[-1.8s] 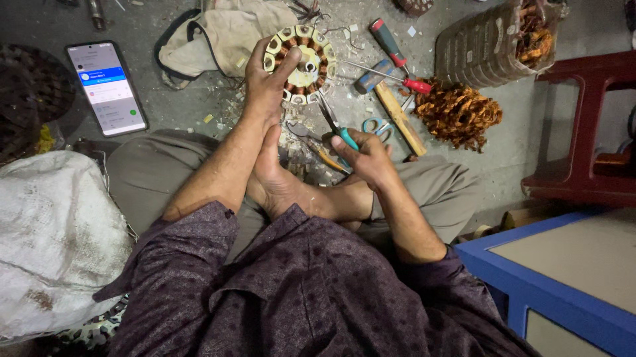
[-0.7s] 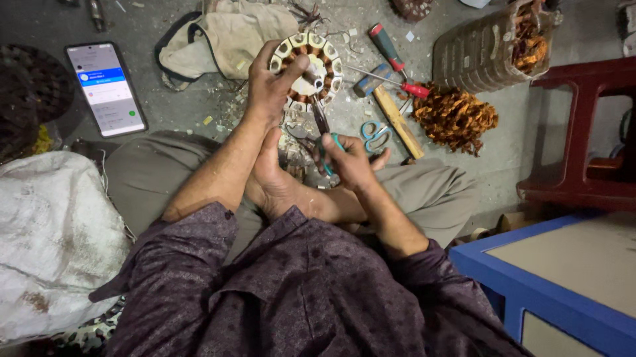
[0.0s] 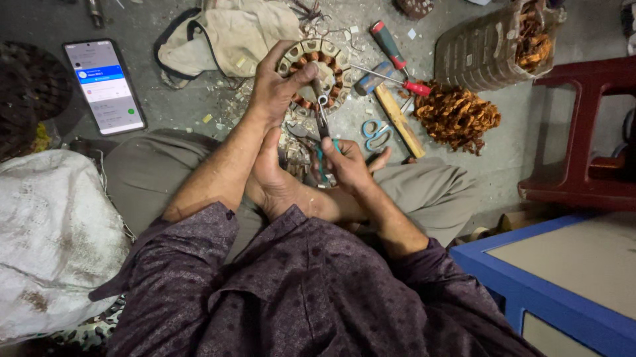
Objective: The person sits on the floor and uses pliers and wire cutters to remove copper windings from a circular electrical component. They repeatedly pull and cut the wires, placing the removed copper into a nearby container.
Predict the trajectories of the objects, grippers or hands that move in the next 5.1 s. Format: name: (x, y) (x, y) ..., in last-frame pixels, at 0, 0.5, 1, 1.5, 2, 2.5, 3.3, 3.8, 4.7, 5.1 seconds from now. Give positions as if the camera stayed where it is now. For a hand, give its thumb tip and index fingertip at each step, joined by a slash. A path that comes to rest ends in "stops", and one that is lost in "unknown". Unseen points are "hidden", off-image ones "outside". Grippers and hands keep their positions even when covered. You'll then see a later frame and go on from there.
round motor stator with copper windings: (314, 73) (307, 69) (304, 71) (307, 74) (310, 77) (315, 83) (317, 108) (307, 80) (303, 80) (309, 85)
teal-handled long-nose pliers: (324, 135) (324, 134) (351, 132) (355, 131) (348, 132) (338, 137) (326, 178) (402, 132) (362, 124) (358, 129)
left hand: (313, 69)/(309, 52) (307, 63)/(299, 49) (302, 59)/(294, 47) (308, 64)/(299, 52) (316, 70)/(306, 53) (325, 81)/(314, 62) (313, 99)/(328, 80) (315, 61)/(306, 44) (315, 70)/(300, 44) (321, 77)/(312, 50)
right hand: (329, 139)/(331, 163) (323, 151)/(315, 154) (348, 145)/(345, 147) (348, 141)/(354, 150) (341, 139)/(360, 149) (339, 144)/(345, 157) (336, 191)/(340, 221) (404, 146)/(387, 152) (362, 137)/(361, 145) (354, 140)/(361, 143)

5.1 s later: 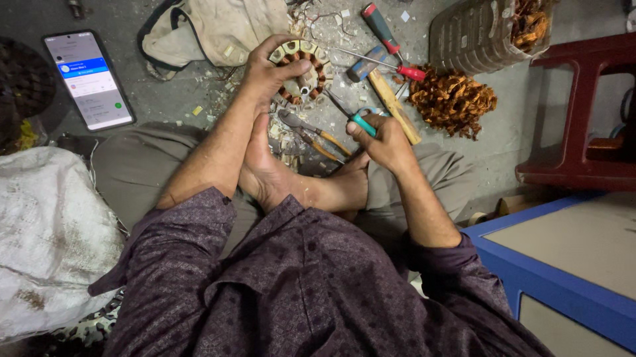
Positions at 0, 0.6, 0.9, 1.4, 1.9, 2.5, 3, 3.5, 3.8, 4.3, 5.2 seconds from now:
round motor stator with copper windings: (300, 72) (303, 79) (302, 67) (301, 67) (303, 69) (304, 67) (303, 69) (278, 60) (288, 56) (301, 65) (279, 52)
teal-handled long-nose pliers: (353, 117) (355, 120) (351, 124) (337, 125) (332, 125) (325, 129) (331, 123) (322, 97) (322, 129) (319, 120) (306, 105)
left hand: (312, 64)/(302, 36) (313, 72)/(304, 48) (305, 51)/(285, 36) (304, 53)/(284, 33) (313, 58)/(299, 32) (311, 61)/(298, 36) (314, 59)/(298, 37) (283, 37)/(269, 33) (290, 36)/(283, 33) (302, 50)/(295, 37) (287, 34)/(268, 31)
right hand: (348, 128)/(356, 131) (353, 134)/(363, 136) (348, 134)/(348, 139) (336, 137)/(339, 147) (327, 134)/(331, 139) (328, 130)/(323, 151) (327, 129)/(333, 145) (334, 118)/(339, 106) (341, 129)/(329, 147) (335, 113)/(320, 140) (306, 119)/(316, 113)

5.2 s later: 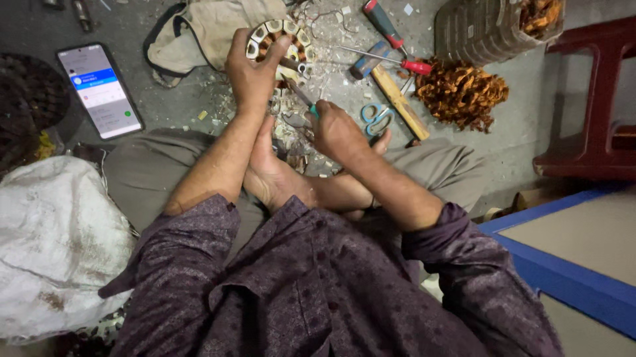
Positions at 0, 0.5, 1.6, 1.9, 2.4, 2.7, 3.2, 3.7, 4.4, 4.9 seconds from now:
round motor stator with copper windings: (280, 54) (301, 69) (283, 75) (277, 73) (287, 64) (289, 66) (287, 62) (284, 70) (293, 62) (303, 68)
teal-handled long-nose pliers: (310, 105) (316, 121) (433, 115) (360, 122) (331, 116) (330, 114) (327, 110) (324, 115) (324, 125) (320, 123)
left hand: (287, 35)/(269, 33) (308, 58)/(299, 42) (283, 50)/(286, 48) (287, 46)/(283, 41) (293, 47)/(276, 35) (296, 50)/(285, 40) (294, 41)/(279, 37) (301, 53)/(277, 46) (298, 53)/(270, 34) (305, 58)/(295, 45)
right hand: (310, 119)/(321, 112) (320, 122)/(319, 141) (440, 111)/(416, 111) (358, 129)/(348, 137) (327, 125)/(327, 132) (324, 124)/(339, 138) (322, 120)/(332, 125) (322, 131)/(336, 124) (340, 117)/(328, 140) (334, 127)/(303, 144)

